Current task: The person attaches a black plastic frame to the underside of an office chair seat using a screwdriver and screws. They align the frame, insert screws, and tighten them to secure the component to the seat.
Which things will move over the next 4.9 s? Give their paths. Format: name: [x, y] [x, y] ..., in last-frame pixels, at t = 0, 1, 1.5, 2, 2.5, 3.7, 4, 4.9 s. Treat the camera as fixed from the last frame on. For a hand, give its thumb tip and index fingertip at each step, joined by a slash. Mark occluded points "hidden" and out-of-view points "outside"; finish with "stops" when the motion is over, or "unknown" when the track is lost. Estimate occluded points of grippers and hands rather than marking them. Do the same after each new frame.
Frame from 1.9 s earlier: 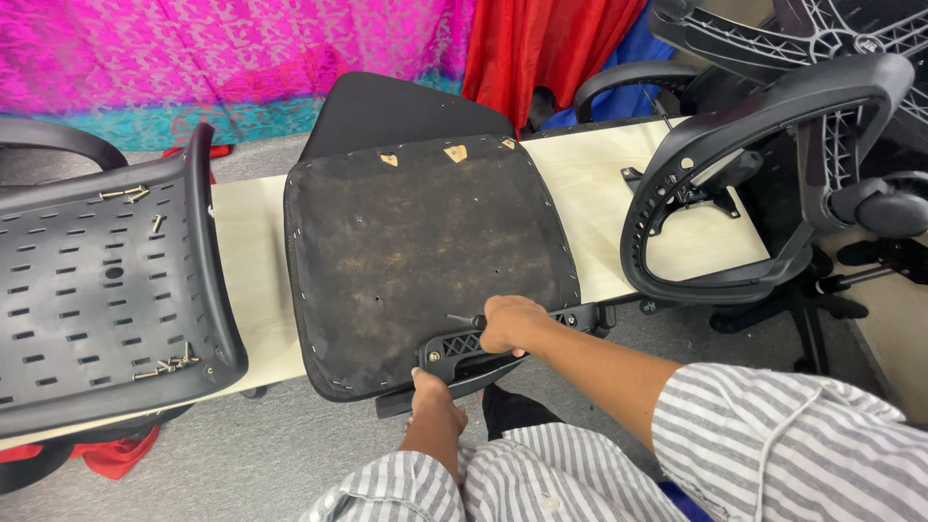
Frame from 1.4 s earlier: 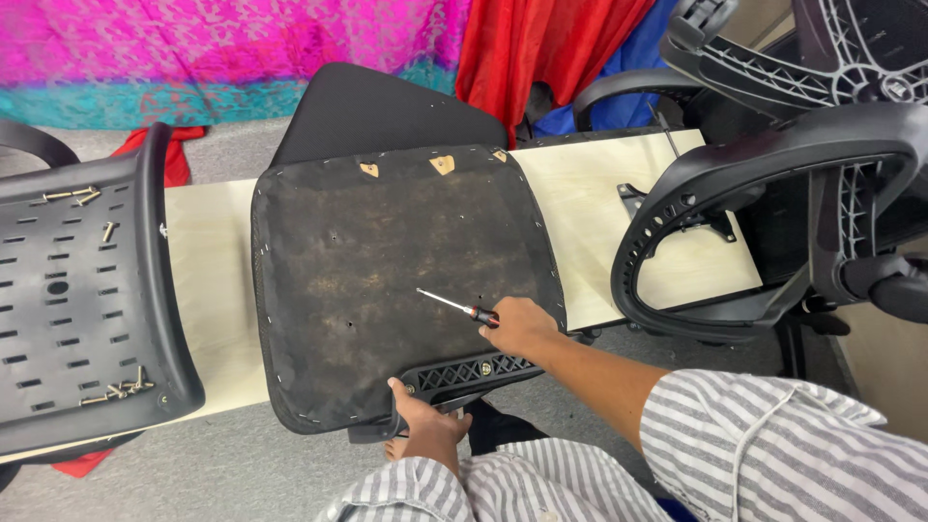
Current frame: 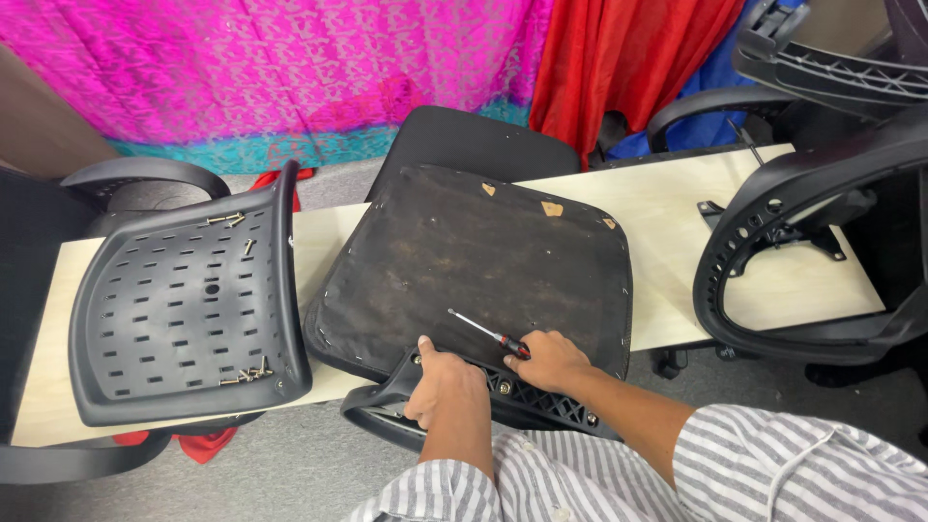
black office chair seat: [476, 276] [517, 285] [538, 268] [543, 258] [545, 252] [485, 220] [481, 212] [471, 201]
red and black screwdriver: [493, 335] [511, 310] [501, 291] [524, 255] [623, 297] [583, 316] [588, 301] [625, 301]
left hand: [421, 336]/[430, 397] [434, 276]/[423, 314] [451, 217]/[420, 236] [457, 226]/[416, 230] [477, 293]/[415, 246] [410, 153]/[436, 115] [418, 145]/[441, 113] [506, 248]/[495, 220]
right hand: [509, 361]/[525, 365] [508, 343]/[516, 361] [482, 310]/[476, 318] [518, 288]/[520, 298] [613, 309]/[621, 315] [569, 325]/[572, 333] [573, 316]/[576, 329] [608, 316]/[609, 327]

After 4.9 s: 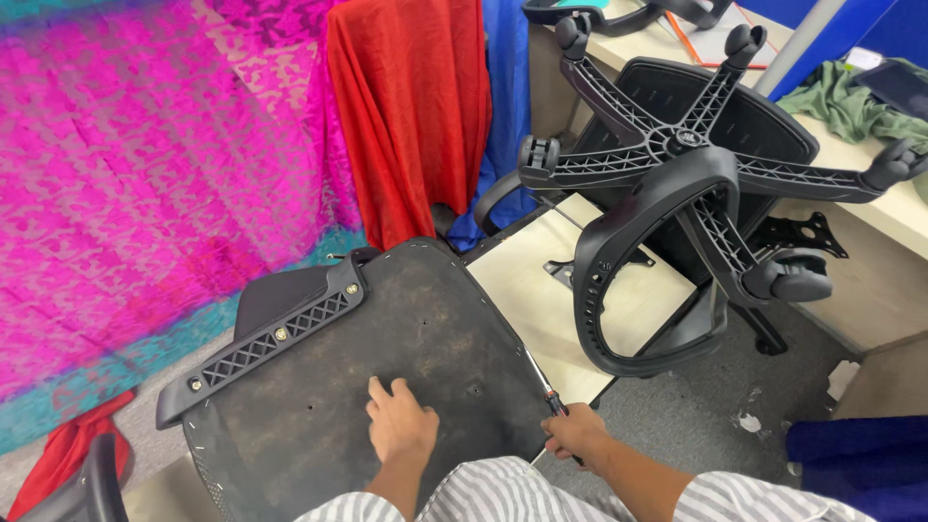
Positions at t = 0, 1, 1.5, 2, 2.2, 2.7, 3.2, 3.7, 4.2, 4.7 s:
black plastic armrest frame: [645, 239] [645, 239] [624, 238] [607, 246] [605, 246] [606, 243] [614, 236] [654, 208] [633, 214] [535, 290]
red and black screwdriver: [552, 400] [653, 380] [725, 334] [710, 244] [716, 237] [713, 243] [732, 219] [792, 148] [760, 163] [618, 268]
left hand: [425, 413]/[402, 386] [499, 411]/[488, 420] [560, 350]/[526, 341] [602, 295]/[542, 282] [603, 291]/[554, 285] [599, 287]/[551, 291] [614, 263]/[565, 273] [640, 256]/[587, 272] [613, 297]/[566, 318] [548, 377]/[495, 398]
right hand: [545, 424]/[551, 433] [622, 377]/[615, 387] [698, 337]/[704, 336] [689, 294]/[710, 291] [687, 289]/[715, 272] [692, 284]/[704, 249] [713, 239]/[714, 224] [765, 186]/[762, 159] [738, 216]/[745, 170] [630, 318]/[621, 267]

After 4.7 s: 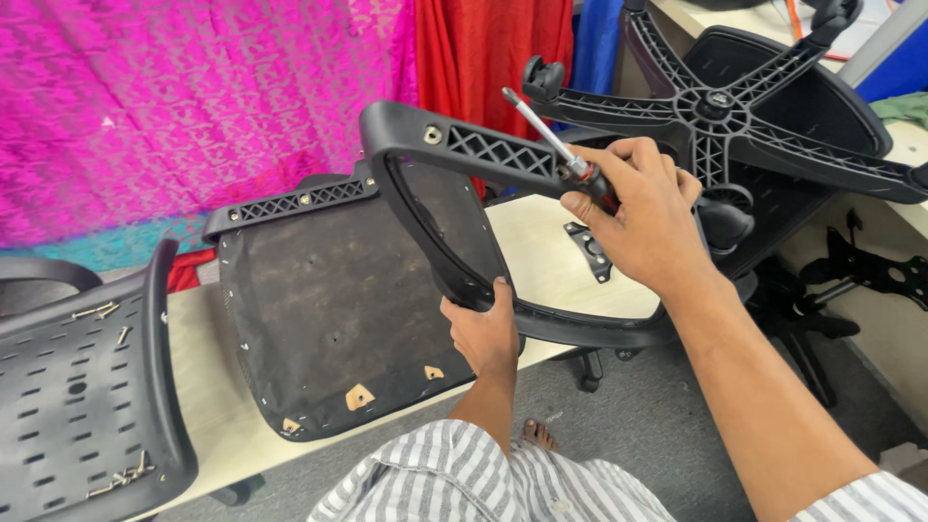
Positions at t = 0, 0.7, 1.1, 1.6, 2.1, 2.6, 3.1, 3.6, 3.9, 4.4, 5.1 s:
black office chair seat: [355, 297] [355, 297] [355, 297] [355, 297] [355, 297] [360, 278] [348, 281] [358, 273] [365, 267] [375, 259] [386, 246]
black plastic armrest frame: [522, 210] [413, 337] [396, 362] [397, 366] [410, 371] [391, 376] [387, 378] [399, 378] [400, 378] [403, 367] [401, 356]
red and black screwdriver: [566, 154] [490, 246] [468, 347] [463, 359] [468, 354] [447, 344] [440, 347] [450, 342] stops
left hand: [501, 281]/[454, 294] [406, 399]/[374, 438] [398, 422]/[375, 471] [391, 429]/[372, 478] [390, 382]/[432, 379] [385, 362]/[423, 358] [388, 354]/[423, 350] [388, 351]/[421, 345] [382, 349]/[413, 341] [371, 347]/[402, 335] [358, 364]/[389, 344]
right hand: [566, 207]/[570, 155] [465, 292]/[470, 311] [442, 342]/[436, 351] [445, 331]/[425, 348] [445, 339]/[432, 360] [424, 338]/[413, 356] [419, 343]/[404, 360] [427, 340]/[412, 357] [428, 341]/[416, 355] [422, 337]/[415, 350] [419, 336]/[413, 344]

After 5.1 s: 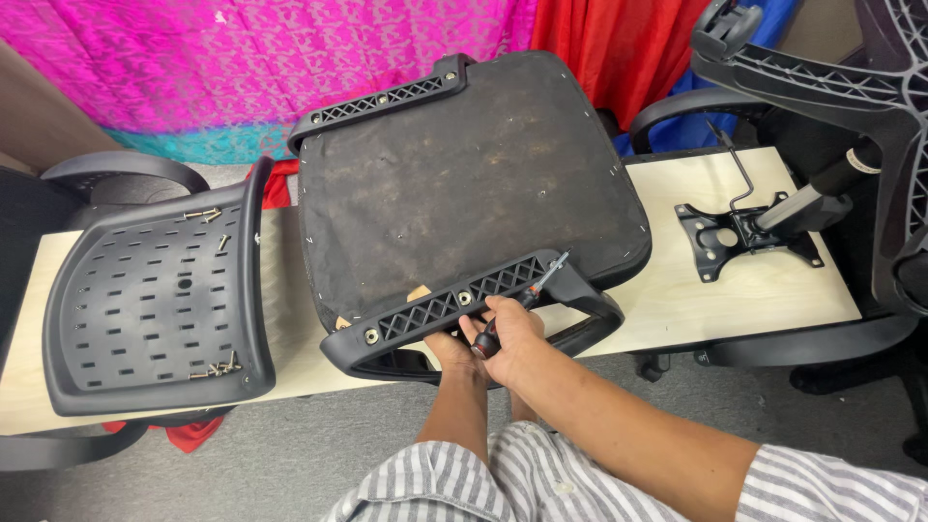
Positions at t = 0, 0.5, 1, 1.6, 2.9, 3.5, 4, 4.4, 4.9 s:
black plastic armrest frame: [467, 312] [465, 309] [450, 303] [466, 309] [458, 313] [454, 318] [453, 322] [448, 322] [445, 329]
red and black screwdriver: [522, 303] [520, 301] [502, 301] [513, 289] [606, 301] [598, 300] [598, 305] stops
left hand: [422, 311]/[455, 298] [447, 308]/[462, 303] [435, 318]/[450, 313] [423, 301]/[459, 297] [401, 294]/[424, 338] [379, 313]/[387, 345] [383, 320]/[403, 333] [379, 321]/[405, 331] [407, 316]/[409, 336]
right hand: [490, 295]/[483, 302] [490, 290]/[488, 298] [464, 291]/[464, 300] [479, 306]/[478, 306] [583, 290]/[585, 303] [569, 290]/[556, 304] [571, 293]/[557, 307] [569, 293]/[557, 305] [567, 300]/[553, 313]

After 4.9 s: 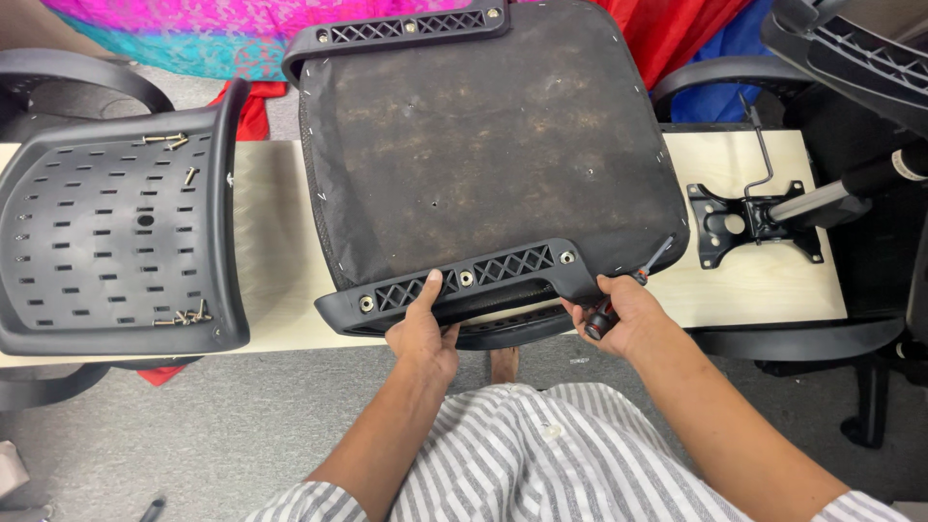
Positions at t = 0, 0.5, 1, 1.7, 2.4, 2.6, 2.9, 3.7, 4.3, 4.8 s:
red and black screwdriver: [628, 287] [595, 308] [587, 305] [584, 308] [584, 307] [584, 308] [585, 306] [586, 301] [583, 304] [498, 240]
left hand: [436, 275]/[430, 293] [440, 270]/[441, 292] [434, 267]/[440, 290] [430, 270]/[434, 298] [432, 271]/[442, 292] [435, 271]/[444, 293] [446, 268]/[447, 299] [450, 270]/[448, 297] [450, 272]/[448, 301] [448, 272]/[459, 291]
right hand: [601, 276]/[582, 286] [554, 286]/[561, 305] [534, 284]/[548, 301] [534, 280]/[542, 301] [533, 279]/[538, 297] [535, 279]/[541, 298] [538, 277]/[544, 295] [537, 271]/[544, 294] [539, 275]/[539, 299] [457, 250]/[463, 276]

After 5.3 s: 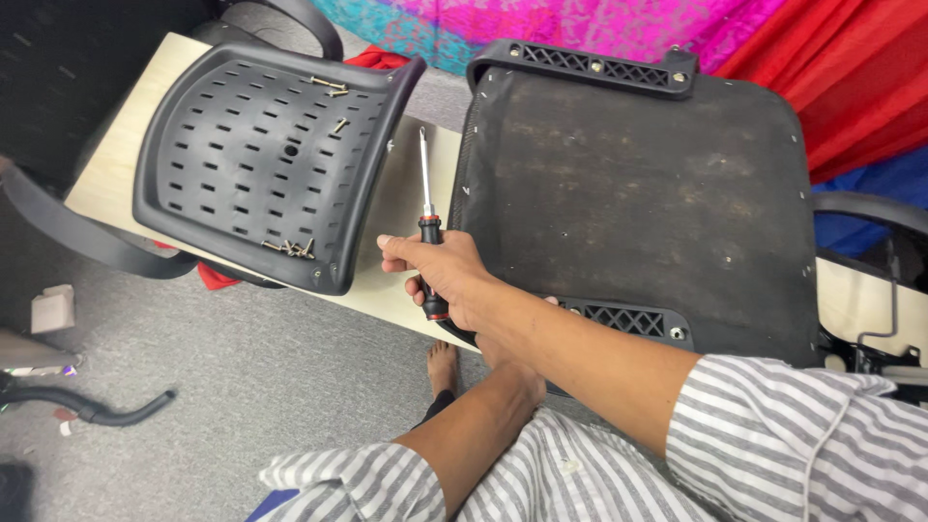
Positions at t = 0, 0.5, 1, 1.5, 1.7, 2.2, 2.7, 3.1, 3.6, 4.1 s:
black plastic armrest frame: [594, 322] [511, 291] [467, 285] [465, 354] [471, 367] [466, 356] [458, 328] [514, 307] [552, 337] [559, 340]
red and black screwdriver: [429, 225] [353, 216] [327, 207] [289, 225] [280, 261] [295, 264] [307, 183] [482, 166] [604, 244] [675, 314]
silver screw: hidden hidden hidden hidden hidden hidden [291, 208] [436, 159] [558, 233] [621, 320]
left hand: [523, 310]/[530, 320] [542, 297]/[556, 300] [474, 280]/[524, 273] [471, 322]/[497, 327] [477, 314]/[489, 322] [498, 299]/[478, 306] [496, 292]/[476, 312] [509, 280]/[495, 281] [541, 299]/[529, 320] [542, 306]/[525, 330]
right hand: [383, 244]/[394, 254] [334, 254]/[340, 251] [325, 247]/[327, 245] [309, 252]/[313, 249] [318, 266]/[312, 261] [329, 261]/[321, 259] [292, 211]/[300, 212] [460, 161]/[447, 156] [573, 241]/[562, 229] [639, 321]/[627, 312]

